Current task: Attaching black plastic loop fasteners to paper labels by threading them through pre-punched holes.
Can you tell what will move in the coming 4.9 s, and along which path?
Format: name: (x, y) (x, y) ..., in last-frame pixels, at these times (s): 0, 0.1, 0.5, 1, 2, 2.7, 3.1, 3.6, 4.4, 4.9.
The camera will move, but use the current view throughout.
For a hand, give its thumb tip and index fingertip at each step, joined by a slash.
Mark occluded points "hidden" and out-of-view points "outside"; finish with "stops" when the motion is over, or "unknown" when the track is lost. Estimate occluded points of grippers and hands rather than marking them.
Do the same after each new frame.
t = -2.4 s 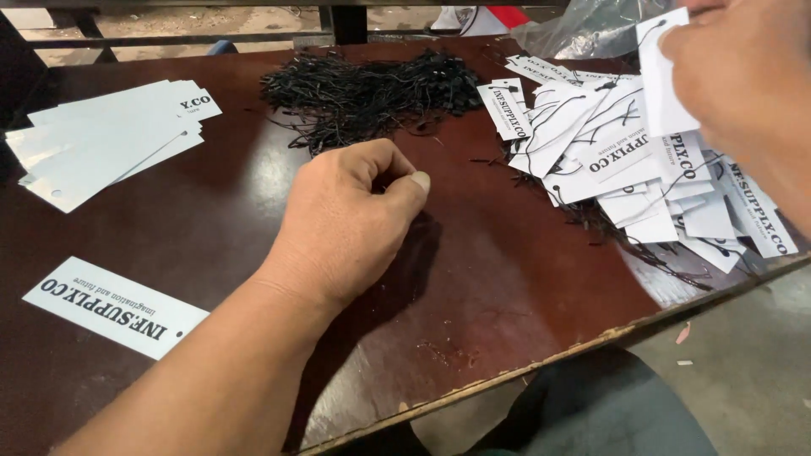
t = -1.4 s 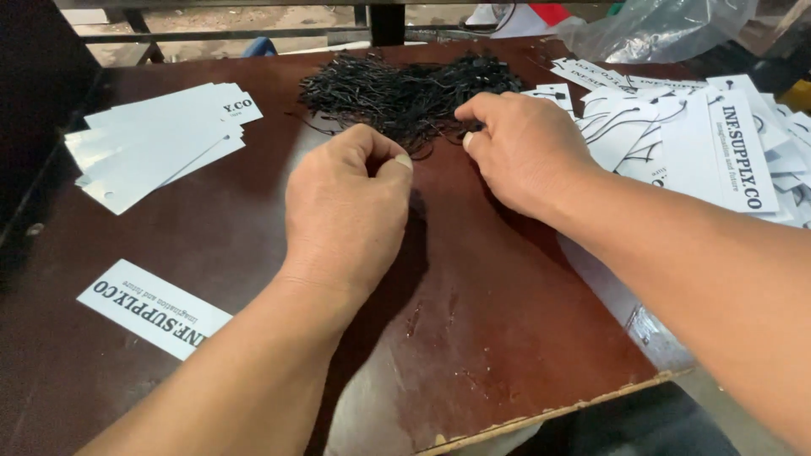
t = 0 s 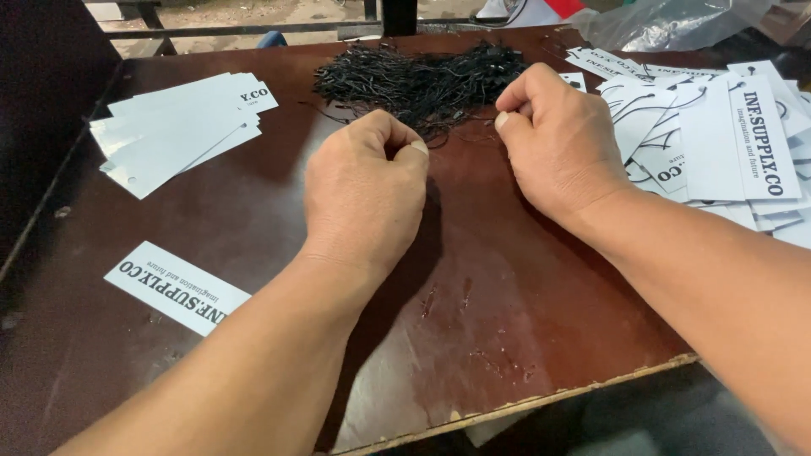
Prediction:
black loop fastener: hidden hidden hidden (499, 126) (493, 111) (490, 118) (509, 122) (496, 124) (500, 135) (503, 135)
left hand: (405, 151)/(421, 168) (403, 153)/(421, 168) (395, 159)/(411, 172) (402, 157)/(417, 171) (422, 152)/(431, 172) (471, 145)/(486, 75) (496, 147)/(486, 153) (492, 136)/(483, 149) (492, 141)/(488, 154) (495, 149)/(487, 153)
right hand: (513, 116)/(503, 114) (516, 114)/(503, 114) (511, 113)/(509, 112) (512, 101)/(524, 116) (513, 110)/(511, 117) (499, 125)/(500, 122) (535, 101)/(544, 102) (526, 127)/(510, 94) (522, 136)/(504, 143) (508, 137)/(491, 129)

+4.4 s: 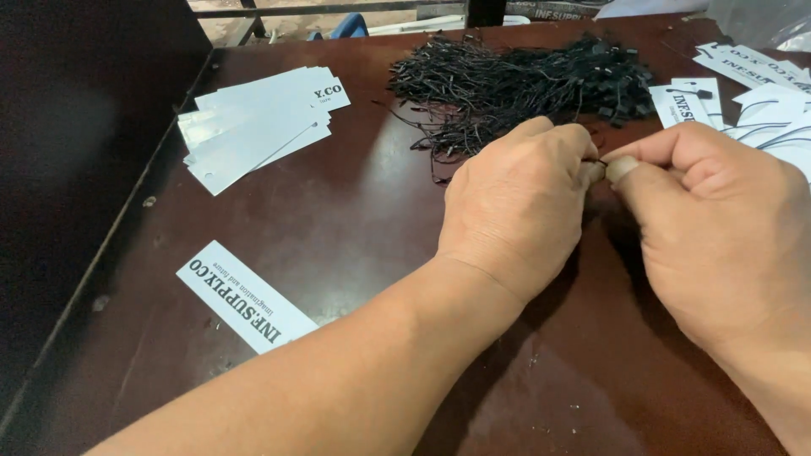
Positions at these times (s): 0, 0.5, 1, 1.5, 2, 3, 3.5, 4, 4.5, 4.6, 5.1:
black loop fastener: (598, 162) (602, 165) (593, 161) (569, 150) (603, 151) (709, 164) (640, 168) (578, 223) (602, 239) (598, 242) (576, 265)
left hand: (586, 169)/(578, 182) (590, 181)/(578, 183) (575, 158)/(588, 157) (560, 125)/(571, 137) (594, 153)/(612, 155) (496, 131)/(517, 113) (461, 174)/(471, 176) (566, 231)/(592, 173) (599, 235)/(613, 178) (590, 240)/(616, 182) (400, 139)/(383, 121)
right hand: (627, 167)/(602, 172) (610, 168)/(587, 154) (675, 135)/(654, 148) (672, 150)/(645, 139) (596, 183)/(589, 206) (745, 152)/(722, 162) (719, 178)/(694, 183) (620, 247)/(605, 217) (597, 257)/(604, 260) (594, 260)/(603, 265) (612, 245)/(615, 269)

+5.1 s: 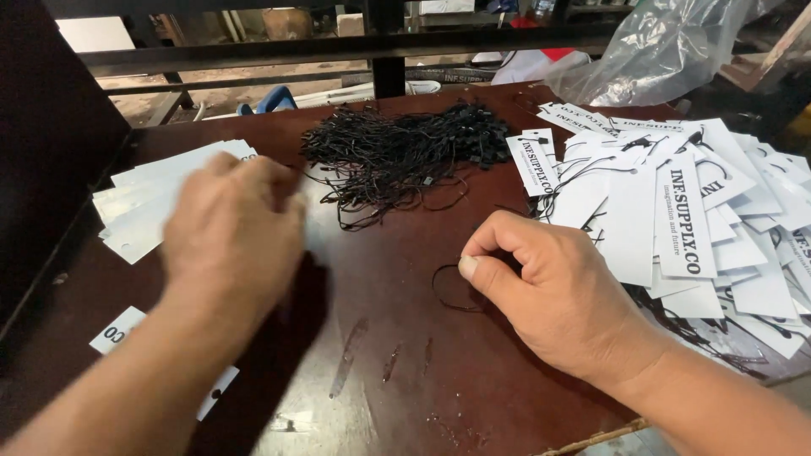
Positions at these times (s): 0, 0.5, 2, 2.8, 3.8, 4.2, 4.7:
black loop fastener: (450, 281) (451, 283) (444, 242) (441, 235) (448, 228) (456, 205) (454, 201)
white printed paper label: (139, 233) (193, 195) (418, 283) (402, 270) (411, 270) (420, 269) (434, 266)
left hand: (302, 197)/(288, 184) (189, 200)/(167, 194) (403, 279)/(442, 238) (426, 258)/(459, 217) (450, 209)/(449, 223) (444, 207)/(441, 228) (441, 217)/(435, 239)
right hand: (472, 262)/(478, 280) (469, 260)/(478, 281) (446, 219)/(445, 236) (460, 222)/(461, 243) (447, 222)/(455, 245) (448, 218)/(453, 244) (445, 222)/(446, 252)

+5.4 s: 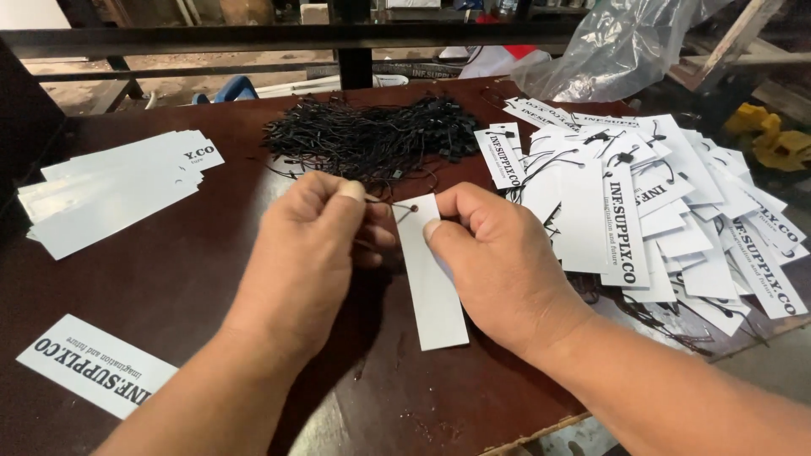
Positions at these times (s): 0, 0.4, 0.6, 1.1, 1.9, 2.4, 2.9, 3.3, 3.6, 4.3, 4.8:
black loop fastener: (393, 215) (396, 215) (405, 217) (415, 199) (583, 139) (591, 145) (598, 151) stops
white printed paper label: (430, 272) (452, 258) (455, 256) (452, 259) (574, 147) (592, 153) (609, 158) stops
left hand: (358, 183)/(364, 206) (359, 192)/(344, 210) (391, 245)/(379, 237) (328, 184)/(317, 224) (415, 249)/(431, 244) (323, 203)/(343, 207) (328, 203)/(350, 211) stops
right hand: (438, 229)/(444, 251) (461, 212)/(454, 180) (469, 210)/(461, 183) (467, 217)/(450, 205) (634, 103)/(633, 71) (510, 152)/(492, 139) (399, 177)/(393, 182) (420, 163)/(413, 169) (419, 163)/(398, 164) (419, 164)/(401, 162) (410, 159)/(394, 166)

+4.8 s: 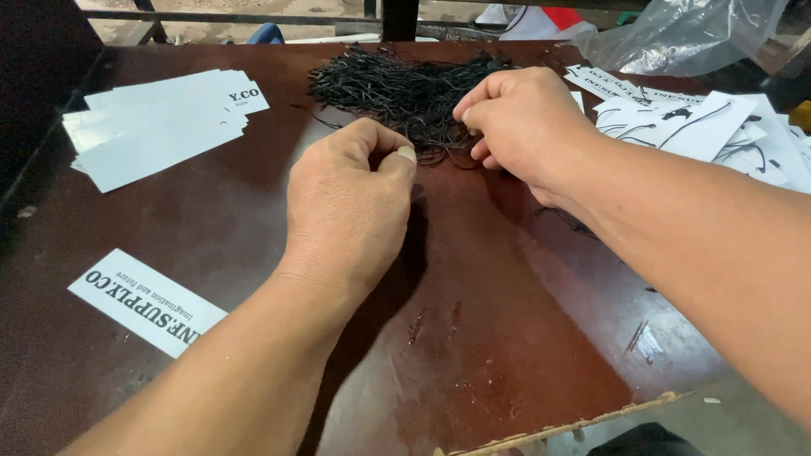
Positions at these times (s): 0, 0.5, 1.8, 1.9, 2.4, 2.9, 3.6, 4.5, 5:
black loop fastener: hidden hidden hidden hidden (511, 120) (505, 137) (525, 150) (519, 159) (530, 141)
left hand: (397, 158)/(414, 171) (396, 157)/(414, 170) (399, 163)/(415, 175) (400, 164)/(415, 176) (514, 85)/(519, 134) (484, 96)/(480, 87) (489, 137)/(502, 88) (510, 134)/(504, 141) (495, 139)/(496, 148)
right hand: (475, 118)/(456, 125) (497, 119)/(472, 119) (523, 124)/(502, 120) (514, 123)/(494, 121) (504, 137)/(511, 129) (541, 164)/(529, 159) (560, 156)/(555, 142) (549, 157)/(565, 111) (583, 138)/(550, 159)

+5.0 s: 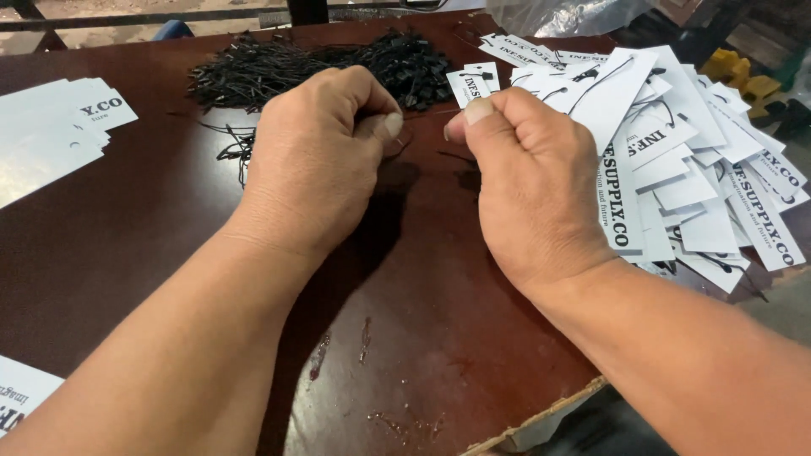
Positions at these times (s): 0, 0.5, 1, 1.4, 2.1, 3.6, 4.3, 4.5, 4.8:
black loop fastener: (424, 120) (413, 114) (410, 149) (413, 165) (424, 231) (424, 233) (425, 230) stops
white printed paper label: (44, 158) (44, 158) (44, 158) (44, 158) (32, 149) (82, 37) (332, 234) (357, 245) (374, 241)
left hand: (390, 123)/(392, 132) (320, 82)/(338, 78) (410, 120)/(415, 108) (407, 124)/(435, 79) (47, 167)/(27, 142) (126, 47)/(150, 50) (346, 175)/(382, 162) (386, 191)/(423, 188) (409, 159)/(432, 180)
right hand: (476, 111)/(449, 138) (464, 105)/(438, 148) (410, 157)/(418, 155) (399, 168)/(410, 184) (415, 166)/(417, 195) (411, 168)/(415, 193) (420, 156)/(417, 176) (419, 158)/(411, 181) (415, 162)/(418, 171)

